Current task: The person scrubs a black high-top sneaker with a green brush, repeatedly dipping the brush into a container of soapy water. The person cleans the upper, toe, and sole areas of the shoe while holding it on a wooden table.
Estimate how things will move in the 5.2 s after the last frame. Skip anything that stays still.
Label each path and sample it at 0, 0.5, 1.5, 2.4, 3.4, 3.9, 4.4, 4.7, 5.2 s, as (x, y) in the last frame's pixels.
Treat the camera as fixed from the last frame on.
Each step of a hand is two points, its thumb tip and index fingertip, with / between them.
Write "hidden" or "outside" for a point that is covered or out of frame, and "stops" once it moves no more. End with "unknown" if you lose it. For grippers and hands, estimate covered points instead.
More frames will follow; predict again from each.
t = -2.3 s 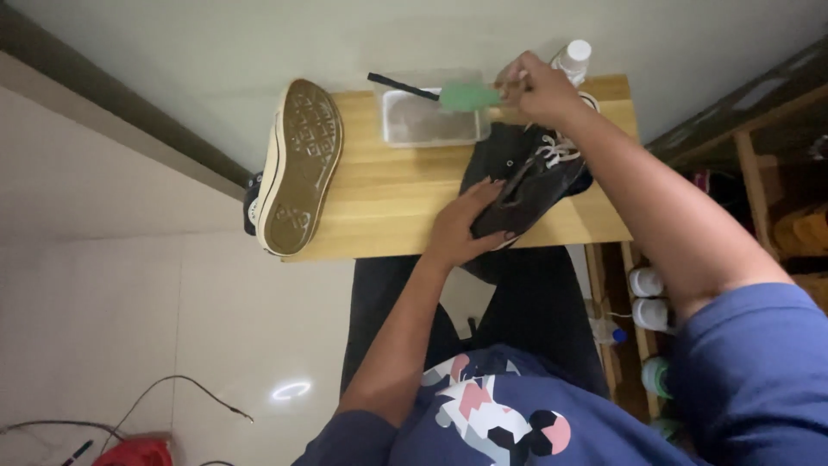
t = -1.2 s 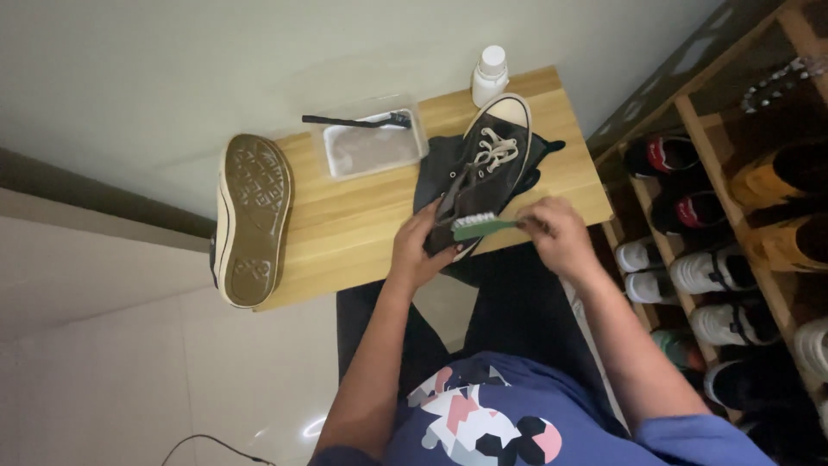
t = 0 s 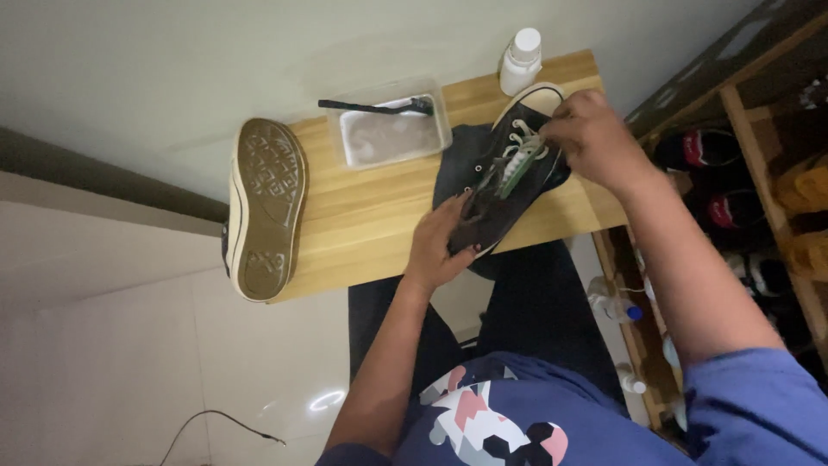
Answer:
black high-top sneaker: (510, 173) (513, 170) (511, 170) (511, 174) (511, 174) (517, 173) (525, 172) (529, 173) (534, 173)
green scrub brush: (528, 157) (531, 173) (568, 180) (542, 194) (510, 213) (505, 229) (505, 238) (513, 229) (514, 225)
left hand: (479, 247)/(475, 194) (478, 251)/(477, 197) (478, 248)/(474, 192) (480, 251)/(474, 195) (477, 250)/(470, 192) (490, 216)/(478, 167) (496, 202)/(481, 193) (501, 189)/(492, 194) (510, 191)/(498, 194)
right hand: (561, 135)/(543, 137) (563, 161)/(548, 154) (597, 187)/(582, 180) (550, 225)/(546, 207) (523, 245)/(512, 231) (507, 256)/(493, 244) (502, 266)/(494, 239) (508, 263)/(508, 231) (513, 262)/(514, 227)

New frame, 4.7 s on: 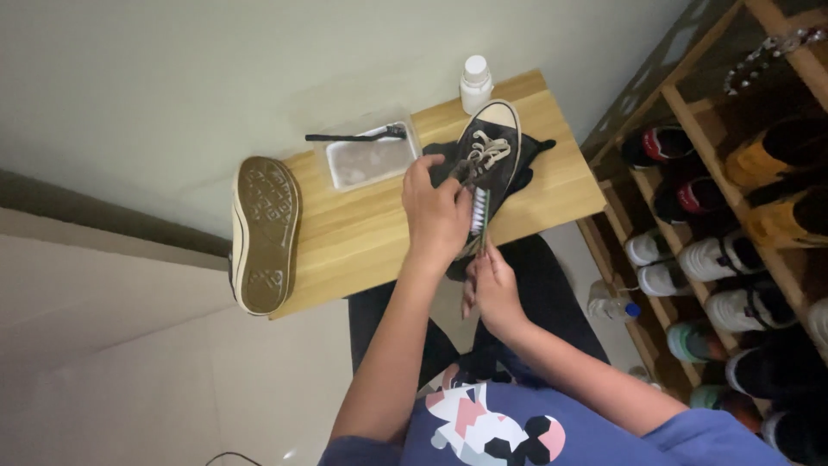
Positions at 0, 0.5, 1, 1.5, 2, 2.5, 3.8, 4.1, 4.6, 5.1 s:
black high-top sneaker: (485, 172) (486, 171) (471, 180) (475, 186) (474, 186) (474, 184) (468, 186) (465, 186) (465, 184) (466, 179)
green scrub brush: (481, 225) (483, 222) (526, 193) (505, 213) (503, 225) (507, 228) (472, 172) (472, 172) (467, 190) (477, 160)
left hand: (463, 189)/(456, 194) (468, 188)/(458, 192) (476, 236)/(474, 235) (489, 253)/(491, 258) (489, 256)/(493, 259) (486, 263)/(490, 262) (483, 251)/(474, 249) (484, 252)/(475, 251) (484, 255)/(477, 253) (470, 250)/(478, 234)
right hand: (480, 255)/(479, 228) (486, 255)/(484, 224) (533, 203)/(527, 183) (519, 214)/(517, 212) (530, 235)/(530, 233) (533, 235)/(542, 233) (493, 152)/(484, 161) (500, 148)/(491, 151) (475, 177)/(472, 178) (498, 149)/(494, 152)

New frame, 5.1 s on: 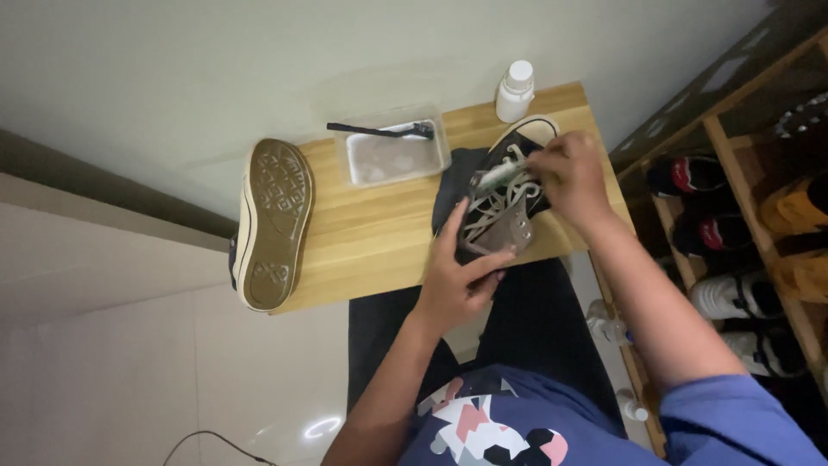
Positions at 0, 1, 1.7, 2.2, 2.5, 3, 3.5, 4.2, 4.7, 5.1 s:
green scrub brush: (511, 171) (483, 188) (508, 158) (509, 161) (510, 161) (507, 152) (492, 172) (478, 185) (582, 153) (560, 178)
left hand: (499, 270)/(512, 256) (475, 269)/(453, 201) (475, 270)/(454, 201) (474, 270)/(453, 205) (472, 269)/(450, 205) (473, 268)/(450, 206) (475, 271)/(450, 204) (475, 268)/(447, 201) (473, 263)/(436, 204) (471, 271)/(443, 208)
right hand: (536, 162)/(530, 165) (512, 166)/(504, 171) (538, 140)/(528, 141) (539, 153)/(530, 154) (541, 152)/(534, 155) (545, 139)/(538, 147) (529, 146)/(514, 150) (509, 159)/(498, 160) (609, 172)/(603, 170) (574, 195)/(577, 182)

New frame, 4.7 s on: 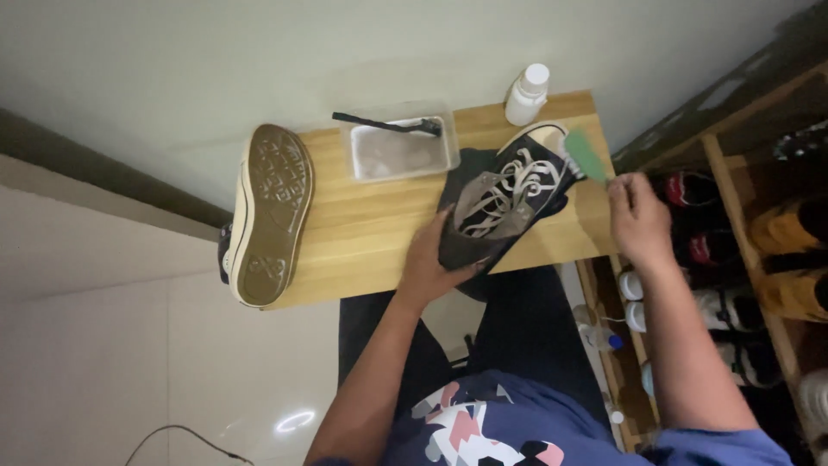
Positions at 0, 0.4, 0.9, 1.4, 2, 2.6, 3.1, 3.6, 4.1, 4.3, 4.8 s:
black high-top sneaker: (507, 197) (504, 205) (506, 207) (481, 198) (489, 214) (488, 212) (487, 202) stops
green scrub brush: (593, 164) (571, 188) (569, 185) (542, 226) (570, 213) (587, 200) (544, 233) (579, 216) (515, 246) (513, 247) (490, 260)
left hand: (479, 269)/(446, 206) (476, 276)/(452, 211) (477, 276)/(455, 210) (436, 229)/(431, 210) (431, 234)/(432, 216) (433, 228)/(432, 209) (431, 221)/(425, 209) (436, 217)/(434, 209) (469, 267)/(390, 219) (450, 267)/(436, 241) (454, 264)/(434, 245)
right hand: (619, 186)/(612, 183) (584, 206)/(587, 193) (579, 201)/(582, 189) (550, 252)/(550, 236) (571, 230)/(572, 220) (588, 223)/(595, 206) (546, 254)/(555, 261) (578, 236)/(574, 241) (516, 266)/(526, 264) (517, 266)/(524, 253) (506, 273)/(515, 267)

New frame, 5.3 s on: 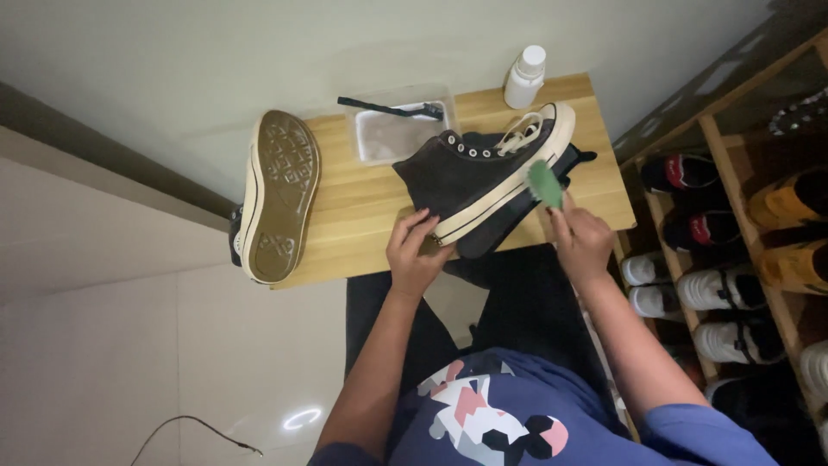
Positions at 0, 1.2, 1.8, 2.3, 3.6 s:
black high-top sneaker: (480, 172) (499, 181) (498, 180) (498, 181) (521, 170)
green scrub brush: (550, 195) (558, 183) (584, 172) (499, 237) (574, 184)
left hand: (456, 235)/(437, 216) (471, 240)/(449, 223) (473, 243)/(448, 223) (471, 243)/(447, 226) (497, 232)/(477, 215)
right hand: (553, 209)/(558, 222) (560, 206)/(567, 214) (580, 192)/(592, 211) (498, 255)/(510, 259) (579, 208)/(583, 197)

